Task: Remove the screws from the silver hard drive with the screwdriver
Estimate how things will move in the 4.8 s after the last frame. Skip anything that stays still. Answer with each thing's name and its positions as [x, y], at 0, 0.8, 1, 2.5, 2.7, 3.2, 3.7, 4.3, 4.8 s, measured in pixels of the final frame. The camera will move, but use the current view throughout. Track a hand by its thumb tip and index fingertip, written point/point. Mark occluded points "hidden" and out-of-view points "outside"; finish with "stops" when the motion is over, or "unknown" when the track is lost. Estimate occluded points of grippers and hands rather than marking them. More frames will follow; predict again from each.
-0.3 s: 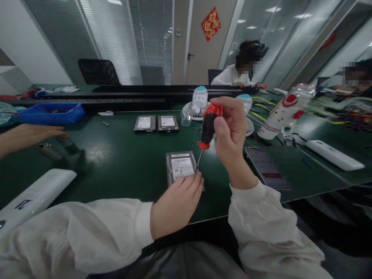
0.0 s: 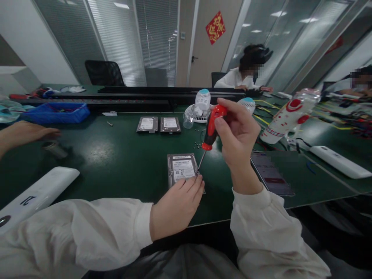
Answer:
right hand: [218, 120]/[219, 101] [224, 118]/[212, 103] [208, 118]/[213, 107] [210, 125]/[215, 109] [215, 124]/[216, 99] [206, 128]/[215, 108] [212, 124]/[214, 102] [208, 127]/[216, 106] [208, 131]/[218, 106]

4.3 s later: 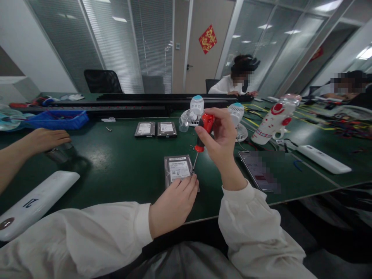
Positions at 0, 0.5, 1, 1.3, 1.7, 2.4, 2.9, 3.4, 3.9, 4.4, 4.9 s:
right hand: [198, 129]/[204, 111] [198, 132]/[205, 111] [193, 124]/[196, 113] [204, 119]/[195, 111] [197, 124]/[193, 107] [198, 125]/[198, 111] [193, 127]/[196, 110] [199, 126]/[199, 110] [204, 124]/[201, 110] [202, 126]/[204, 112] [197, 127]/[203, 113]

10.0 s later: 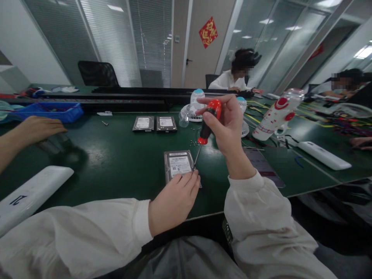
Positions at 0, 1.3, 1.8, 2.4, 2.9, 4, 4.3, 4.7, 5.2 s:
right hand: [203, 114]/[210, 105] [202, 113]/[210, 100] [200, 116]/[209, 98] [197, 118]/[209, 98] [204, 115]/[209, 104] [204, 114]/[206, 97] [200, 115]/[204, 97] [206, 111]/[207, 95] [209, 110]/[206, 96]

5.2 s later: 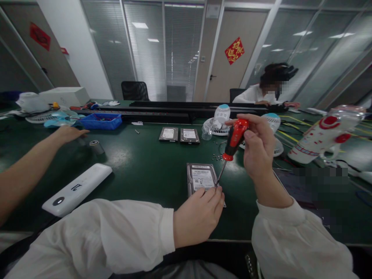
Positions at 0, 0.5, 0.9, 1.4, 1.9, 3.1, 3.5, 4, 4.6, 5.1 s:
right hand: [242, 131]/[239, 118] [243, 130]/[244, 117] [244, 129]/[244, 115] [241, 130]/[240, 115] [242, 131]/[241, 115] [233, 134]/[238, 116] [242, 134]/[242, 116] [246, 132]/[242, 115] [247, 129]/[241, 115] [247, 131]/[251, 121]

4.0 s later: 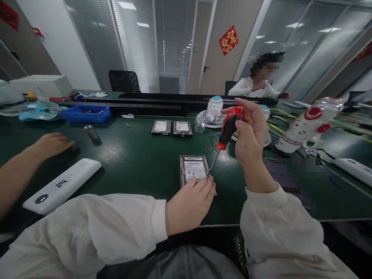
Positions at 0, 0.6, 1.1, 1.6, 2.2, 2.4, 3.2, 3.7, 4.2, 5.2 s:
right hand: [237, 120]/[233, 103] [238, 117]/[232, 103] [238, 119]/[242, 110] [235, 120]/[232, 103] [234, 120]/[232, 107] [226, 121]/[232, 104] [230, 122]/[233, 101] [222, 124]/[241, 109] [231, 123]/[234, 106] [220, 126]/[236, 108]

